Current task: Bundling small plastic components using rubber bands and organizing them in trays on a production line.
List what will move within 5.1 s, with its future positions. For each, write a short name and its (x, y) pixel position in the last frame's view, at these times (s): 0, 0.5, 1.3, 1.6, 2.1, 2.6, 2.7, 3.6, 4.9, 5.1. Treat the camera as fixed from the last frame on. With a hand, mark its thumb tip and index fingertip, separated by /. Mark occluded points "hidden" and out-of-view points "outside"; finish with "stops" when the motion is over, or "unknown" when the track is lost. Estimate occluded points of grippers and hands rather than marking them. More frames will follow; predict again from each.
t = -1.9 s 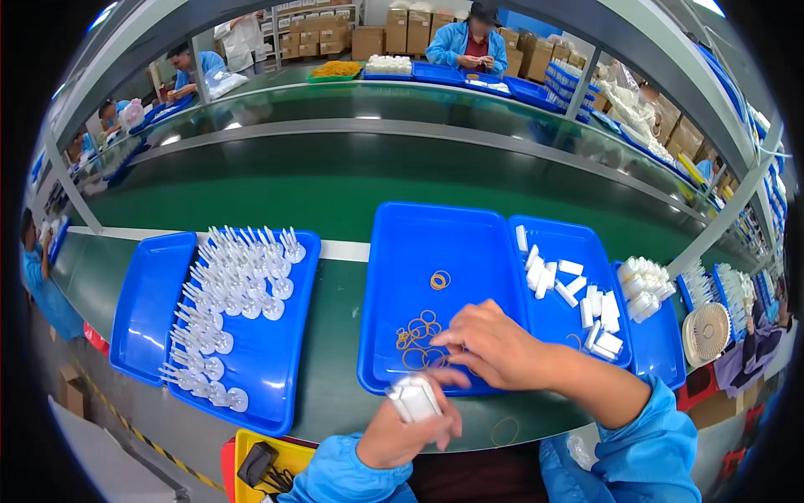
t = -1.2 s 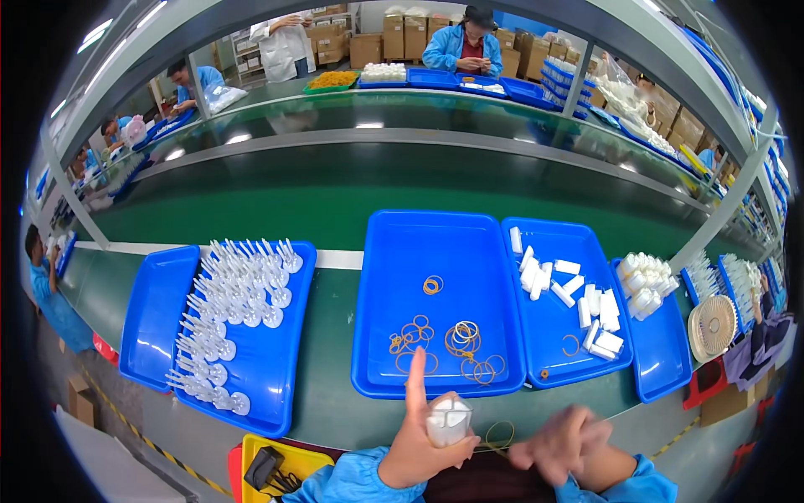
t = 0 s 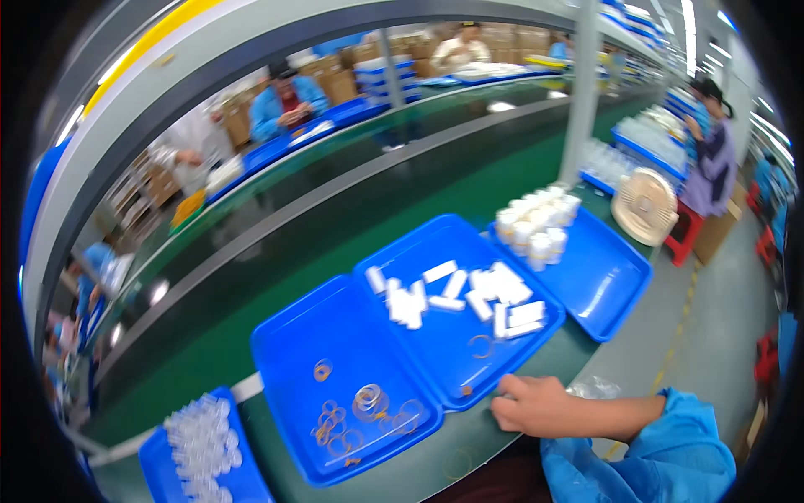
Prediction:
bundle of white plastic pieces: (560, 323) (600, 229) (566, 207) (566, 207) (566, 207) (566, 207) (566, 207) (566, 207) hidden hidden
white pronged holder with round base: hidden hidden (346, 473) (415, 461) (444, 460) (451, 460) (452, 460) (445, 460) (435, 455) (439, 452)
white plastic sleeve: hidden hidden hidden (450, 332) (451, 408) (464, 418) (469, 420) (453, 450) (445, 439) (449, 438)
white plastic sleeve: hidden hidden hidden hidden hidden hidden hidden hidden (436, 377) (432, 395)
left hand: outside outside (350, 490)/(327, 479) (422, 479)/(411, 471) (442, 476)/(444, 470) (448, 477)/(452, 472) (449, 476)/(453, 473) (454, 468)/(429, 462) (437, 473)/(435, 465) (440, 471)/(438, 463)
right hand: (502, 417)/(504, 409) (591, 221)/(605, 208) (442, 304)/(433, 284) (440, 336)/(434, 315) (427, 377)/(441, 396) (452, 398)/(458, 399) (454, 399)/(462, 402) (438, 429)/(448, 430) (434, 380)/(418, 371) (426, 394)/(408, 380)

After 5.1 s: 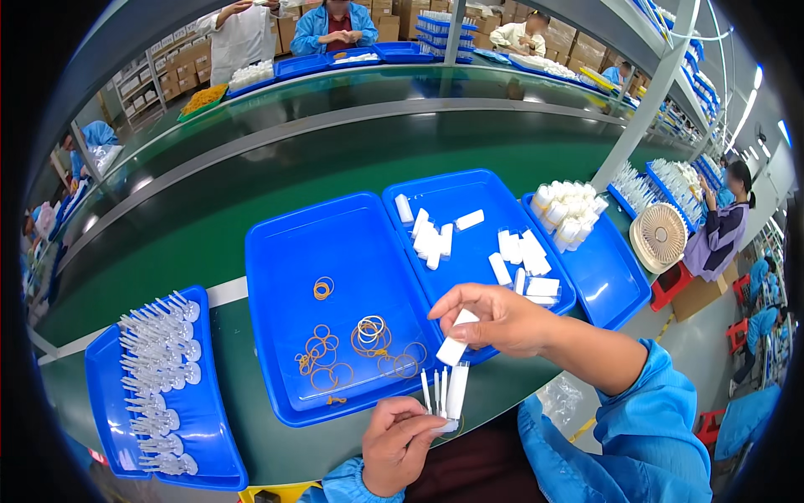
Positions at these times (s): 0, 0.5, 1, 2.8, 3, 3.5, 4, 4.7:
white pronged holder with round base: (443, 405) (440, 407) (454, 427) (452, 415) (451, 411) (455, 428) (464, 415) (427, 409)
white plastic sleeve: (457, 391) (454, 396) (475, 418) (464, 404) (463, 401) hidden hidden hidden
white plastic sleeve: (457, 338) (454, 357) (471, 388) hidden hidden hidden hidden hidden
white plastic sleeve: hidden hidden hidden (456, 357) (454, 366) (458, 415) (468, 409) (439, 400)
left hand: (438, 427)/(443, 417) (439, 425)/(436, 418) (451, 447)/(450, 435) (450, 437)/(446, 431) (449, 436)/(449, 430) (446, 441)/(438, 436) (451, 443)/(444, 432) (429, 438)/(437, 434)
right hand: (454, 335)/(432, 316) (452, 359)/(452, 349) (466, 388)/(464, 382) (448, 346)/(439, 349) (452, 354)/(450, 347) (453, 398)/(452, 398) (468, 346)/(455, 346) (459, 303)/(451, 286)

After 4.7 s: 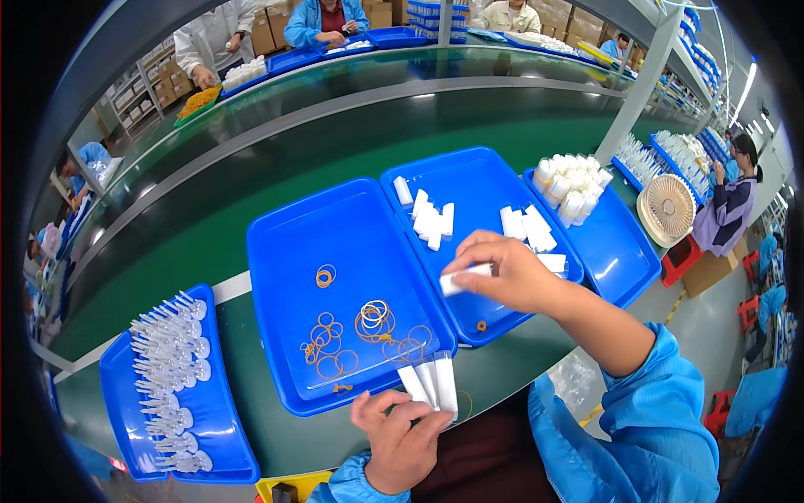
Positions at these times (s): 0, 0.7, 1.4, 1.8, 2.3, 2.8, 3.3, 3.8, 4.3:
white pronged holder with round base: (433, 392) (440, 398) (462, 427) (463, 419) (421, 461) (368, 438) (316, 421) (361, 459) (385, 418)
white plastic sleeve: (466, 279) (440, 354) (464, 386) (465, 407) hidden hidden hidden hidden hidden
orange rubber band: hidden hidden hidden hidden hidden hidden (329, 367) (412, 394) (430, 450)
left hand: (437, 423)/(444, 419) (441, 427)/(454, 421) (455, 452)/(469, 455) (459, 437)/(443, 426) (461, 484)/(450, 387) (409, 447)/(397, 430) (349, 409)/(327, 402) (408, 478)/(383, 430) (423, 425)/(329, 358)
right hand: (462, 282)/(452, 265) (437, 354)/(437, 340) (452, 383)/(457, 379) (457, 409)/(453, 399) (449, 483)/(444, 478) (326, 327)/(321, 320) (326, 356)/(326, 356) (458, 303)/(468, 348) (507, 476)/(465, 478)

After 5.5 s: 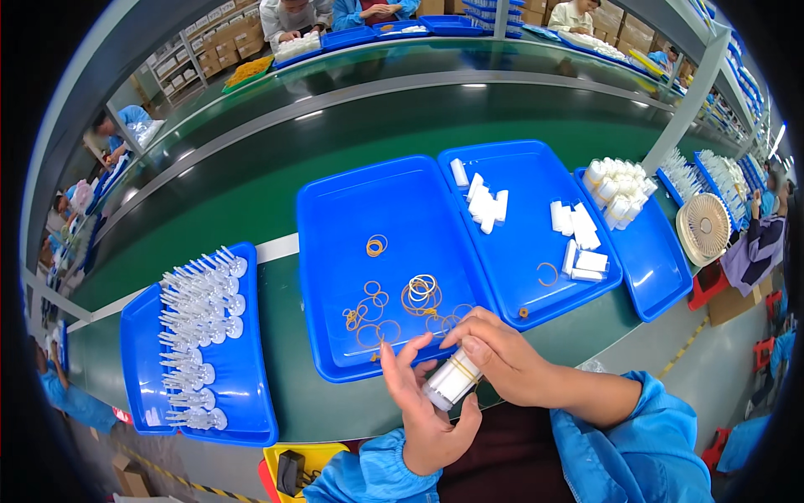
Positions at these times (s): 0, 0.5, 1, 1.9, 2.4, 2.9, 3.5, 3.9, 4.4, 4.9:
white pronged holder with round base: (454, 379) (445, 402) (595, 306) (654, 192) (631, 219) (626, 216) (650, 213) stops
white pronged holder with round base: hidden hidden hidden hidden hidden hidden hidden (391, 393) (501, 382) (500, 380)
white plastic sleeve: hidden hidden hidden hidden hidden hidden hidden (519, 234) (533, 313) (530, 335)
orange rubber band: (464, 368) (456, 394) hidden hidden hidden hidden hidden hidden hidden hidden
left hand: (470, 401)/(381, 341) (465, 409)/(403, 377) (342, 410)/(289, 371) (218, 397)/(203, 383) (218, 407)/(201, 397) unknown
right hand: (465, 342)/(456, 346) (456, 383)/(454, 374) (603, 299)/(610, 280) (643, 200)/(650, 188) (633, 231)/(642, 217) (628, 220)/(638, 210) (560, 216)/(555, 195) (524, 242)/(514, 226) (532, 284)/(527, 287) (528, 327)/(531, 319)

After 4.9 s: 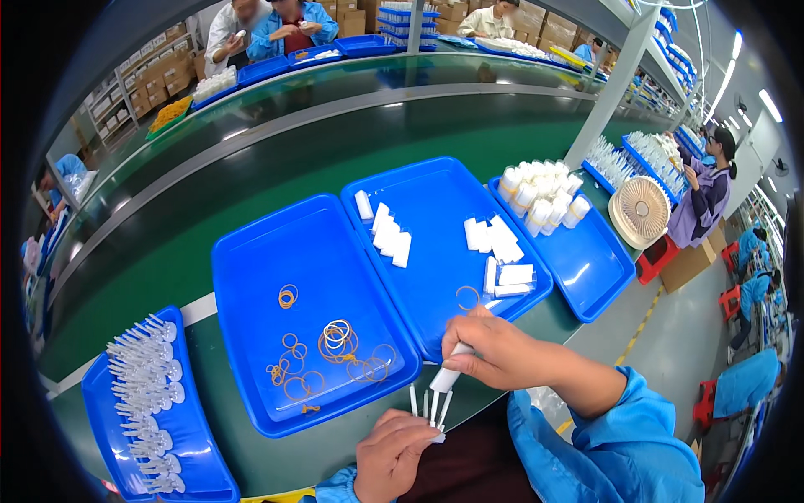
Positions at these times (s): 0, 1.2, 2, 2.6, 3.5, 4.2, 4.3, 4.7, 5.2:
white pronged holder with round base: (431, 417) (422, 424) (435, 427) (439, 438) (427, 422) (431, 424) (432, 424) (426, 421) (425, 423)
white plastic sleeve: (451, 370) (430, 409) (449, 422) hidden hidden hidden hidden hidden hidden
white plastic sleeve: (513, 290) (479, 303) (463, 382) (459, 427) (439, 409) (450, 417) hidden hidden hidden
white plastic sleeve: hidden (474, 274) (474, 274) (474, 274) (423, 358) (439, 388) (437, 406) (430, 414) (437, 417)
white plastic sleeve: hidden hidden (510, 271) (510, 271) (510, 271) (510, 271) (510, 271) (510, 271) (488, 285)
left hand: (431, 443)/(437, 435) (419, 447)/(417, 440) (430, 450)/(437, 449) (439, 448)/(429, 438) (426, 444)/(425, 439) (426, 449)/(436, 444) (428, 446)/(434, 441) (421, 444)/(409, 437) (432, 450)/(421, 441)
right hand: (446, 364)/(450, 353) (486, 309)/(475, 295) (469, 400)/(455, 390) (456, 444)/(452, 429) (417, 342)/(400, 327) (435, 369)/(436, 373) (432, 390)/(434, 387) (457, 377)/(444, 353) (492, 295)/(483, 276)

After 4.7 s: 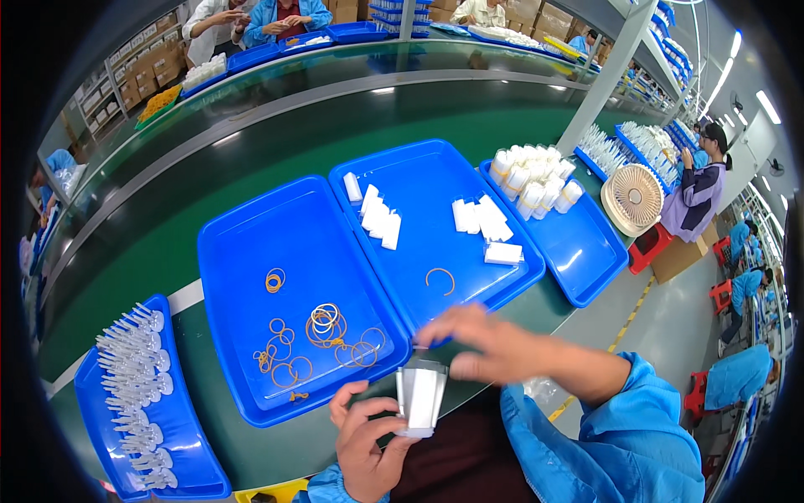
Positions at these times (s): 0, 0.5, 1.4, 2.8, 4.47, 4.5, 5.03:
white pronged holder with round base: (418, 407) (417, 410) (421, 408) (418, 422) (295, 450) (295, 451) (288, 445)
white plastic sleeve: (504, 253) (480, 268) (416, 354) (417, 412) hidden hidden hidden
left hand: (414, 432)/(401, 425) (425, 439)/(414, 429) (428, 438)/(426, 431) (428, 436)/(358, 421) (328, 450)/(308, 442) (328, 450)/(308, 442) (321, 443)/(301, 435)
right hand: (449, 361)/(436, 336) (484, 279)/(475, 259) (406, 340)/(393, 337) (409, 410)/(412, 402) (287, 314)/(286, 311) (289, 316)/(288, 312) (298, 322)/(292, 320)

